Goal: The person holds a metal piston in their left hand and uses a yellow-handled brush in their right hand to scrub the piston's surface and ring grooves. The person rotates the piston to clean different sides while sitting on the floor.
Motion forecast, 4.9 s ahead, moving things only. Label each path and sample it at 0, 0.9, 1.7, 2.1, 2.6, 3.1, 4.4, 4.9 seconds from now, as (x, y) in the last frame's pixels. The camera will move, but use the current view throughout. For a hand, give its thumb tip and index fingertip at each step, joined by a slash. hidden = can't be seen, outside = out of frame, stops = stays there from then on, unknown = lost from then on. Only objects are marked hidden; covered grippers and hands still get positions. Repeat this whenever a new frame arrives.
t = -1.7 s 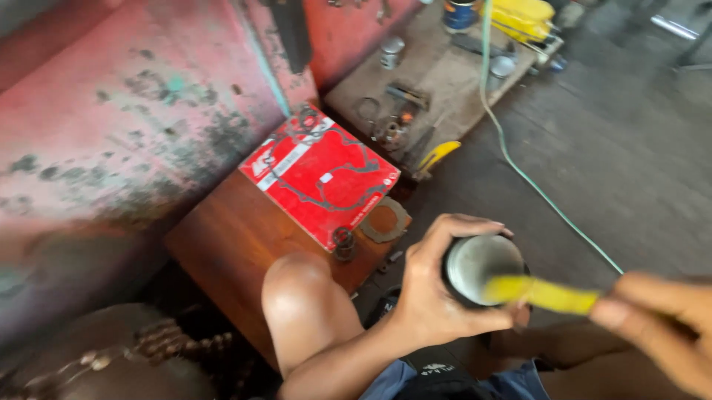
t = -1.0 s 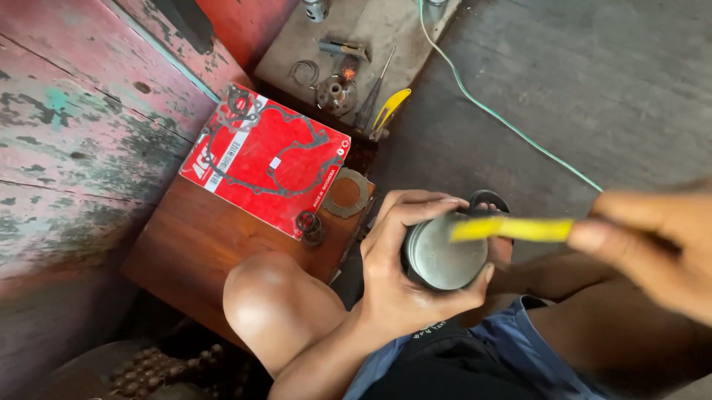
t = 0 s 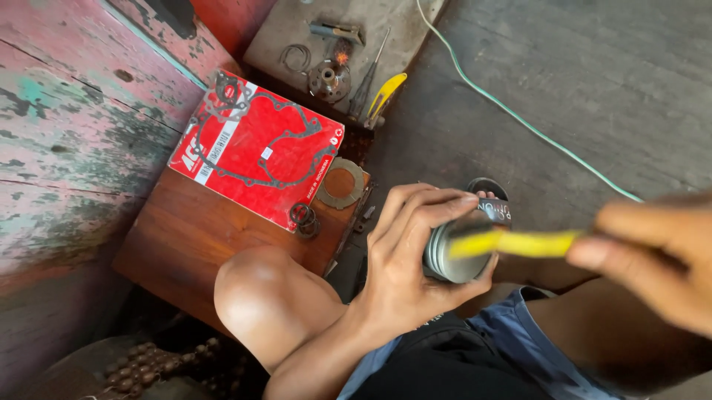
silver metal piston: (461, 248) (447, 246) (422, 251) (411, 254) (438, 250) (448, 247) (433, 249) (437, 253)
yellow-handled brush: (538, 243) (523, 247) (512, 223) (510, 255) (518, 239) (525, 240) (528, 272) (530, 274)
left hand: (493, 254)/(470, 205) (487, 260)/(464, 197) (465, 267)/(432, 208) (453, 281)/(422, 208) (484, 268)/(456, 206) (490, 268)/(468, 204) (476, 272)/(452, 203) (478, 269)/(454, 205)
right hand: (572, 255)/(620, 277) (560, 243)/(636, 256) (543, 246)/(601, 255) (548, 248)/(625, 253) (563, 241)/(628, 256) (571, 247)/(618, 256) (566, 259)/(608, 268) (568, 258)/(596, 261)

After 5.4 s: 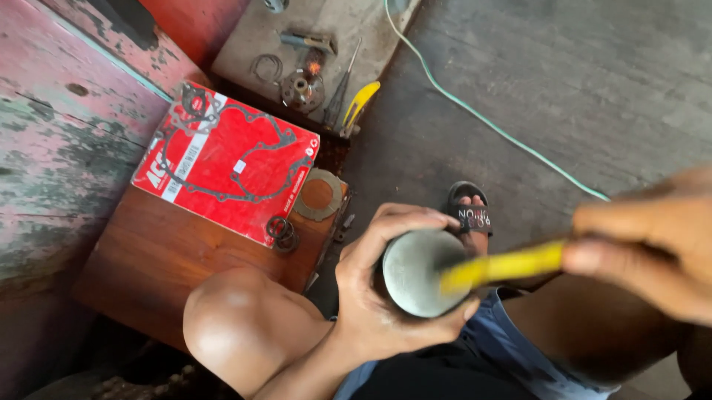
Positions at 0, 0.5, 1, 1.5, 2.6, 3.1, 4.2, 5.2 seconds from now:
silver metal piston: (426, 272) (427, 257) (420, 245) (414, 238) (443, 255) stops
yellow-handled brush: (528, 262) (537, 233) (532, 238) (539, 260) (559, 223) (552, 236) (502, 290) (518, 274)
left hand: (477, 297)/(440, 222) (476, 304)/(435, 209) (471, 297)/(426, 195) (467, 289)/(413, 190) (474, 269)/(457, 210) (476, 270)/(457, 210) (475, 258)/(453, 203) (486, 268)/(458, 209)
right hand: (563, 255)/(597, 266) (569, 250)/(594, 268) (570, 247)/(604, 265) (578, 254)/(612, 276) (585, 237)/(623, 279) (582, 255)/(603, 281) (541, 282)/(562, 287) (555, 264)/(597, 270)

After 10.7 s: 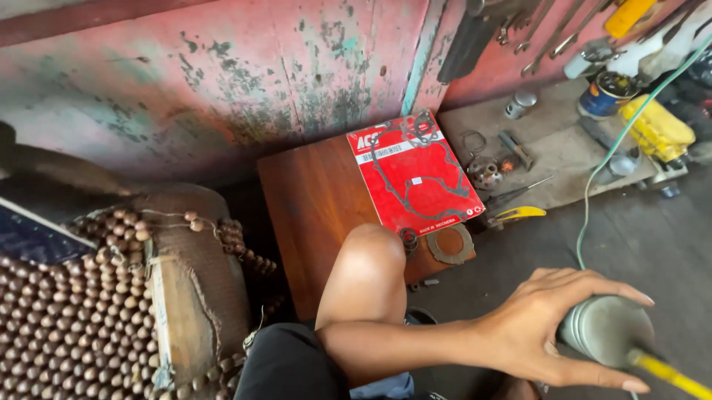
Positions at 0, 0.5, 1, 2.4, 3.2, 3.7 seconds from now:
silver metal piston: (606, 331) (643, 311) (665, 293) outside (355, 360) (357, 343)
yellow-handled brush: hidden hidden outside (422, 310) (425, 294) (438, 275)
left hand: (629, 392)/(644, 302) (677, 380)/(685, 273) outside/(701, 253) outside/(365, 368) (390, 385)/(375, 332) (390, 363)/(371, 314)

